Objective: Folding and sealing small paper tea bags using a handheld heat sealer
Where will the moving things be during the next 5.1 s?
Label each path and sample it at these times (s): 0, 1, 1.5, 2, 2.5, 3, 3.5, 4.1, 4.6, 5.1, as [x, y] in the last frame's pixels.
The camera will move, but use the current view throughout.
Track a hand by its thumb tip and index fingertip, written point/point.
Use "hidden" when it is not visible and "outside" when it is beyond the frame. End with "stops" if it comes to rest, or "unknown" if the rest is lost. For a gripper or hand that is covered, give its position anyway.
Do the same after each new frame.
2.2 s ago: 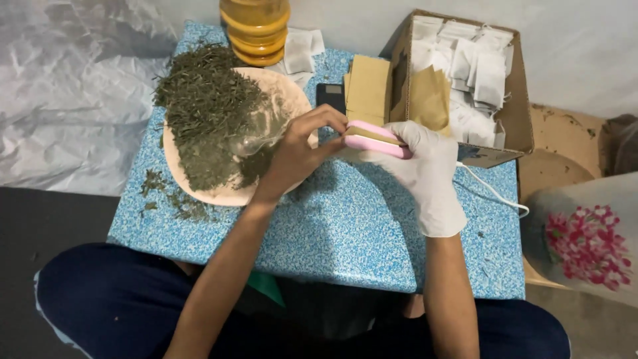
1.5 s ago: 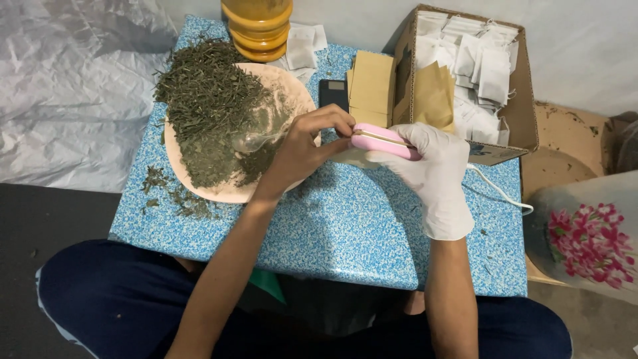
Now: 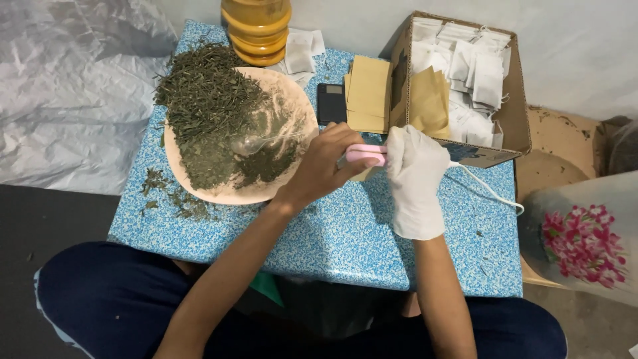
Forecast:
pink handheld heat sealer: [369, 155] [384, 149] [386, 149] [392, 151] [393, 151] [394, 150] [396, 151] [409, 149] [417, 147] [452, 135]
brown paper tea pouch: [360, 171] [367, 165] [369, 170] [370, 169] [369, 168] [368, 167] [367, 166] [364, 158] [365, 156] [352, 141]
left hand: [378, 162]/[364, 161] [379, 161]/[365, 149] [373, 157]/[366, 162] [374, 155]/[366, 163] [375, 155]/[362, 163] [374, 155]/[361, 162] [372, 152]/[359, 159] [364, 147]/[346, 156] [361, 144]/[344, 152] [342, 131]/[335, 142]
right hand: [387, 136]/[392, 150] [410, 133]/[400, 145] [421, 131]/[397, 148] [428, 130]/[401, 148] [433, 130]/[403, 149] [435, 130]/[404, 150] [436, 131]/[406, 151] [446, 128]/[414, 146] [456, 124]/[422, 143] [458, 116]/[453, 136]

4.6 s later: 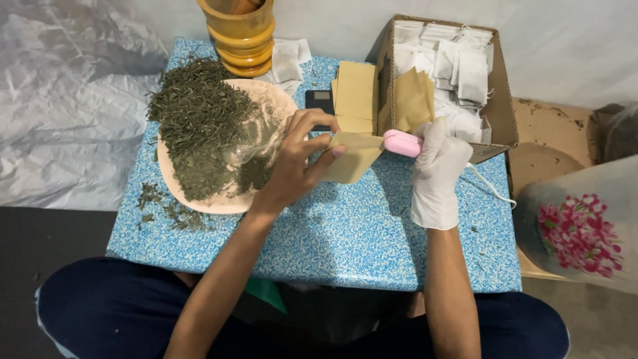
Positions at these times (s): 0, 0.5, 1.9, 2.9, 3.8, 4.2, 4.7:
pink handheld heat sealer: [404, 145] [439, 131] [371, 150] [360, 163] [369, 161] [373, 154] [368, 152]
brown paper tea pouch: [353, 157] [340, 142] [343, 166] [325, 172] [346, 183] [350, 179] [348, 178]
left hand: [348, 145]/[332, 154] [329, 133]/[323, 145] [345, 147]/[352, 153] [333, 174]/[341, 167] [351, 162]/[352, 168] [354, 160]/[355, 163] [350, 155]/[355, 158]
right hand: [439, 121]/[409, 141] [443, 113]/[441, 133] [340, 167]/[371, 150] [333, 175]/[364, 164] [341, 182]/[375, 157] [347, 184]/[376, 137] [339, 170]/[373, 153]

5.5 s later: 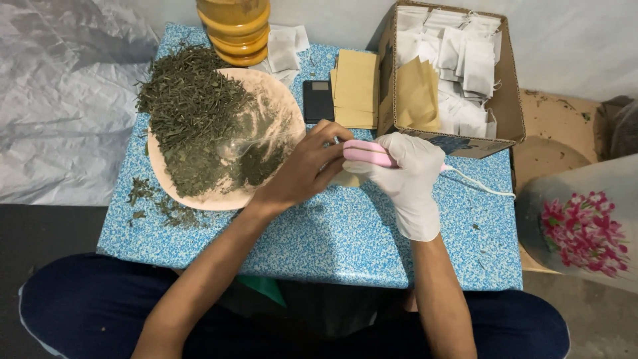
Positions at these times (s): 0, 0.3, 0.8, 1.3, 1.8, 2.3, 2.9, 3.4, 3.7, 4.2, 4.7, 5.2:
pink handheld heat sealer: [370, 154] [370, 153] [372, 150] [374, 150] [376, 150] [378, 150] [382, 150] [385, 148] [389, 147] [423, 138] [424, 135] [405, 138]
brown paper tea pouch: [346, 177] [344, 176] [345, 178] [345, 177] [342, 173] [341, 170] [340, 165] [338, 161] [337, 159] [325, 138] [334, 150] [338, 150]
left hand: [350, 156]/[360, 152] [350, 155]/[350, 158] [350, 156]/[346, 161] [350, 156]/[347, 163] [349, 154]/[339, 163] [346, 153]/[334, 163] [342, 149]/[328, 157] [339, 143]/[323, 154] [338, 141]/[320, 152] [324, 126]/[313, 147] [321, 140]/[317, 158] [327, 135]/[327, 146]
right hand: [339, 164]/[374, 154] [340, 163]/[378, 155] [342, 162]/[379, 155] [342, 159]/[375, 155] [345, 156]/[379, 154] [348, 159]/[378, 156] [352, 156]/[384, 158] [359, 153]/[390, 158] [361, 155]/[393, 158] [386, 128]/[410, 147] [407, 140]/[414, 133] [373, 151]/[403, 113]

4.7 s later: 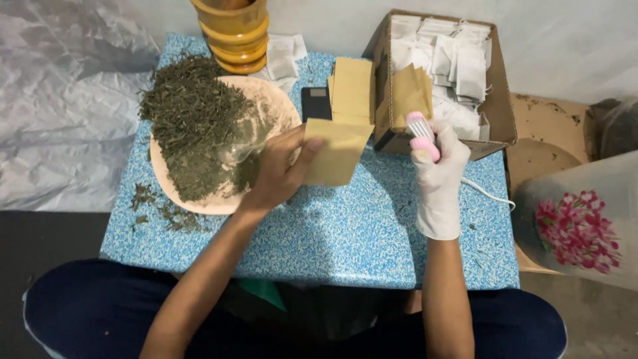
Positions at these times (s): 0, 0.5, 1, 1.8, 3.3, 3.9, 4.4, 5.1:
pink handheld heat sealer: [423, 137] [405, 139] [399, 140] [389, 147] [414, 126] [374, 121] [370, 134] [373, 135]
brown paper tea pouch: [336, 152] [339, 152] [364, 155] [346, 165] [343, 153] [345, 146] stops
left hand: [323, 142]/[319, 160] [329, 138]/[328, 148] [359, 163]/[353, 166] [346, 145]/[345, 142] [335, 146]/[335, 153] [343, 135]/[346, 137] [342, 136]/[350, 137] [350, 142]/[352, 142]
right hand: [406, 142]/[414, 136] [374, 152]/[403, 116] [361, 154]/[391, 127] [367, 160]/[377, 120] [403, 134]/[410, 137] [349, 152]/[374, 116] [344, 156]/[378, 129] [347, 154]/[380, 135]

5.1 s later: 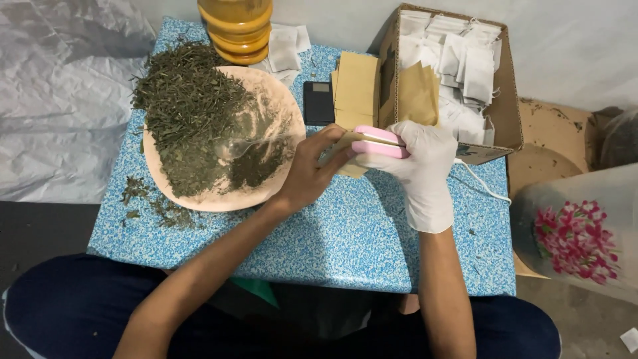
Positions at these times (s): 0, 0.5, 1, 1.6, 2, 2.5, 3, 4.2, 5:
pink handheld heat sealer: [381, 143] [382, 143] [373, 147] [364, 150] [364, 154] [371, 152] [376, 157] [390, 152] [416, 143]
brown paper tea pouch: [351, 153] [351, 153] [349, 155] [341, 156] [348, 170] [350, 174] [354, 178] [351, 170] [345, 156]
left hand: [356, 149]/[359, 149] [355, 149]/[358, 150] [350, 146]/[362, 132] [354, 152]/[362, 141] [353, 158]/[361, 147] [359, 162]/[361, 155] [358, 165]/[355, 164] [353, 157]/[346, 159] [338, 142]/[344, 141]
right hand: [352, 161]/[387, 142] [351, 159]/[388, 146] [348, 161]/[380, 152] [352, 150]/[391, 152] [383, 137]/[385, 151] [396, 136]/[386, 149] [403, 139]/[388, 153] [417, 133]/[401, 146] [431, 128]/[422, 144]

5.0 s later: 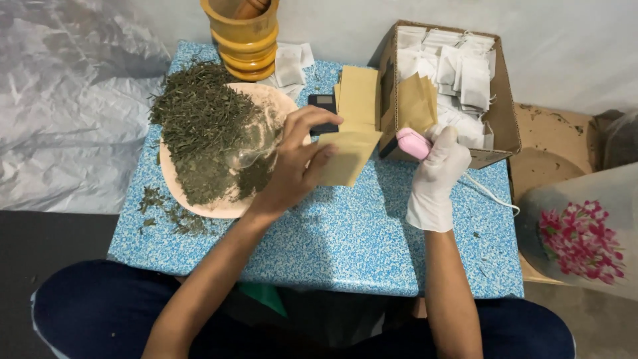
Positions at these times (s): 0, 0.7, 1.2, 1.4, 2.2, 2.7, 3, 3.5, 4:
pink handheld heat sealer: [415, 145] [382, 149] [373, 154] [371, 155] [360, 163] [358, 163] [362, 162] [368, 159] [372, 159]
brown paper tea pouch: [346, 158] [353, 173] [351, 179] [350, 179] [340, 177] [344, 181] [343, 177] [350, 180] [352, 186]
left hand: [338, 144]/[344, 143] [355, 157]/[358, 154] [360, 163]/[355, 162] [360, 164]/[353, 163] [365, 182]/[352, 162] [360, 173]/[350, 164] [363, 176]/[355, 163] [360, 167]/[354, 167] [362, 166]/[348, 170]
right hand: [429, 129]/[421, 145] [410, 152]/[391, 151] [384, 156]/[385, 155] [381, 156]/[384, 157] [380, 155]/[375, 160] [373, 149]/[374, 159] [385, 146]/[379, 158] [391, 144]/[384, 159] [390, 142]/[384, 157]

